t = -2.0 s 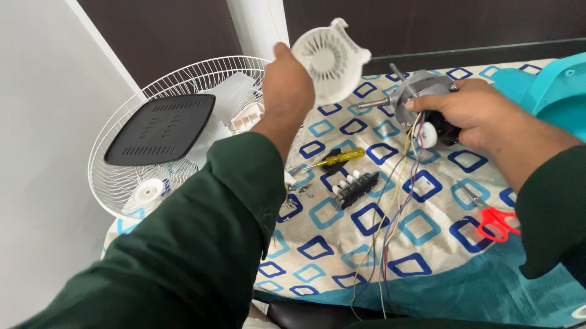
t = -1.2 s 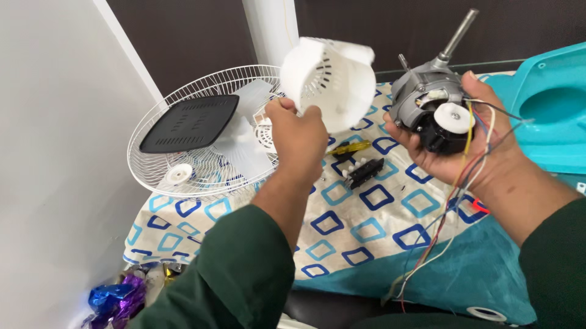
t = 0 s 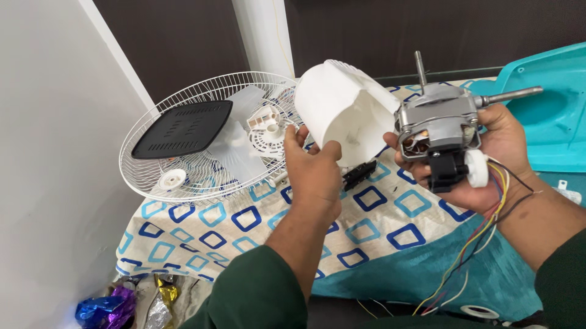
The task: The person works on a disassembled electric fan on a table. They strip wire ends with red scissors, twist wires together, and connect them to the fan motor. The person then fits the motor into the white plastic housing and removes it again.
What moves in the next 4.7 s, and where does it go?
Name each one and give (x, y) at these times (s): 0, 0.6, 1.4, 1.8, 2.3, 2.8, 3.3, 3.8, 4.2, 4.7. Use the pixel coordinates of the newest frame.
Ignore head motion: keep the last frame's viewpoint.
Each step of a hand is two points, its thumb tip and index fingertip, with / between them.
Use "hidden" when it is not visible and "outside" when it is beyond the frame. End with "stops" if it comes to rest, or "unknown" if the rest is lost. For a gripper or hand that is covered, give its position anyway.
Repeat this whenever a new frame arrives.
white plastic motor housing: (346, 111) (347, 109) (346, 119) (356, 122) (354, 119) (368, 104) (389, 113) (384, 117) (369, 118) (353, 114)
metal fan motor with wires: (440, 126) (447, 122) (426, 117) (422, 123) (421, 119) (439, 121) (437, 85) (403, 72) (391, 70) (406, 117)
left hand: (337, 146)/(301, 120) (314, 108)/(330, 118) (371, 124)/(297, 144) (383, 131)/(337, 133) (383, 131)/(334, 130) (391, 142)/(344, 115) (407, 151)/(358, 117) (380, 123)/(362, 119) (362, 113)/(351, 122) (340, 116)/(364, 125)
right hand: (476, 111)/(402, 109) (483, 104)/(406, 102) (444, 109)/(422, 112) (425, 115)/(405, 115) (445, 100)/(401, 104) (455, 89)/(410, 116) (441, 99)/(401, 118) (422, 102)/(393, 126) (415, 111)/(389, 127) (413, 130)/(393, 141)

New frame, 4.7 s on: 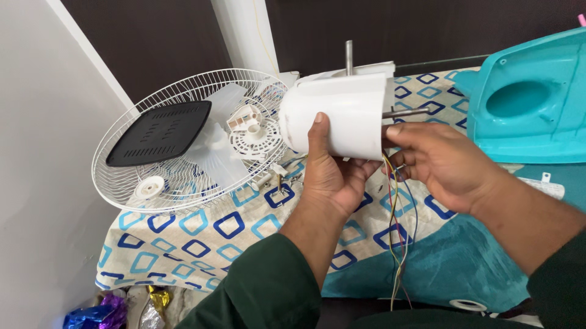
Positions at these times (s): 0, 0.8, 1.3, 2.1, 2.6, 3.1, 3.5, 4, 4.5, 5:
white plastic motor housing: (335, 113) (328, 122) (346, 128) (388, 148) (381, 147) (384, 147) (382, 147) (388, 134) (372, 93) (367, 97)
metal fan motor with wires: (388, 115) (381, 125) (385, 137) (395, 164) (383, 158) (384, 161) (381, 161) (386, 149) (366, 100) (363, 104)
left hand: (319, 117)/(348, 124) (320, 123)/(330, 139) (318, 124)/(350, 137) (335, 128)/(381, 144) (326, 125)/(376, 140) (331, 123)/(378, 144) (332, 115)/(378, 142) (340, 105)/(380, 133) (354, 60)/(363, 85) (354, 71)/(353, 87)
right hand: (395, 129)/(377, 140) (420, 110)/(410, 123) (424, 64)/(427, 69) (423, 68)/(417, 74) (429, 108)/(419, 116) (423, 92)/(411, 90) (421, 91)/(411, 102) (439, 81)/(430, 95) (425, 71)/(419, 78) (407, 82)/(403, 90)

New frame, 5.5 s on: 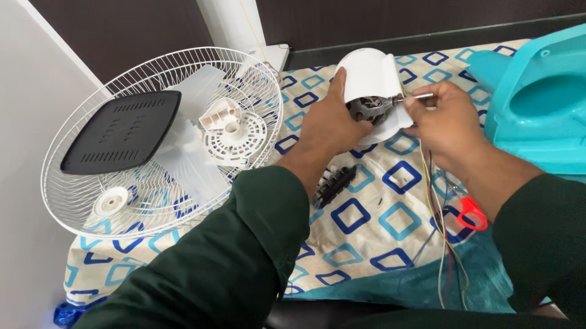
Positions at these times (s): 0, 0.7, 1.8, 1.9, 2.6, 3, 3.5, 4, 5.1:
white plastic motor housing: (374, 90) (377, 93) (384, 88) (379, 90) (376, 100) (382, 102) (401, 99) (393, 94) (250, 44)
metal fan motor with wires: (372, 109) (375, 114) (369, 122) (373, 127) (416, 149) hidden hidden hidden (411, 98)
left hand: (368, 131)/(333, 69) (372, 135)/(338, 75) (384, 153)/(349, 101) (391, 154)/(353, 103) (391, 110)/(310, 46) (412, 107)/(301, 24) (409, 124)/(327, 23) (394, 132)/(324, 20) (217, 31)/(200, 52)
right hand: (409, 104)/(413, 98) (443, 107)/(439, 90) (369, 115)/(377, 112) (376, 115)/(382, 116) (436, 80)/(401, 142) (502, 90)/(395, 140) (536, 83)/(413, 140) (552, 73)/(423, 142) (526, 93)/(401, 154)

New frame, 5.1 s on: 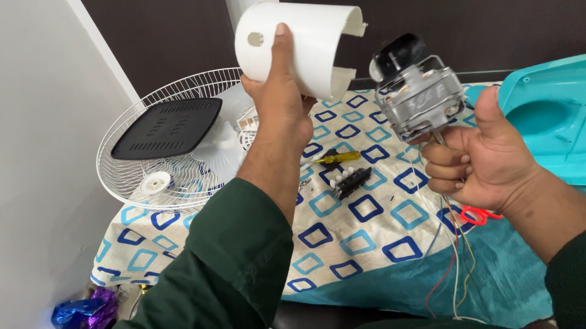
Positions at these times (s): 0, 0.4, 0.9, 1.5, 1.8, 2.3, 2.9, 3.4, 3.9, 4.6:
white plastic motor housing: (299, 50) (305, 56) (311, 65) (309, 66) (303, 72) (304, 70) (300, 58) (272, 78) (272, 88) (189, 71)
metal fan motor with wires: (419, 96) (440, 84) (464, 77) (410, 107) (394, 129) (392, 137) (400, 127) (412, 123) (411, 125) (441, 115)
left hand: (285, 34)/(254, 58) (276, 53)/(267, 64) (281, 65)/(281, 68) (244, 99)/(303, 60) (248, 105)/(301, 67) (247, 103)/(302, 66) (237, 96)/(292, 60) (207, 100)/(262, 68) (236, 94)/(266, 94) (180, 65)/(173, 75)
right hand: (504, 88)/(411, 143) (504, 81)/(426, 141) (528, 78)/(449, 134) (396, 149)/(410, 124) (389, 175)/(424, 134) (386, 179)/(427, 119) (418, 132)/(413, 141) (451, 120)/(425, 130) (413, 153)/(437, 110) (451, 119)/(451, 128)

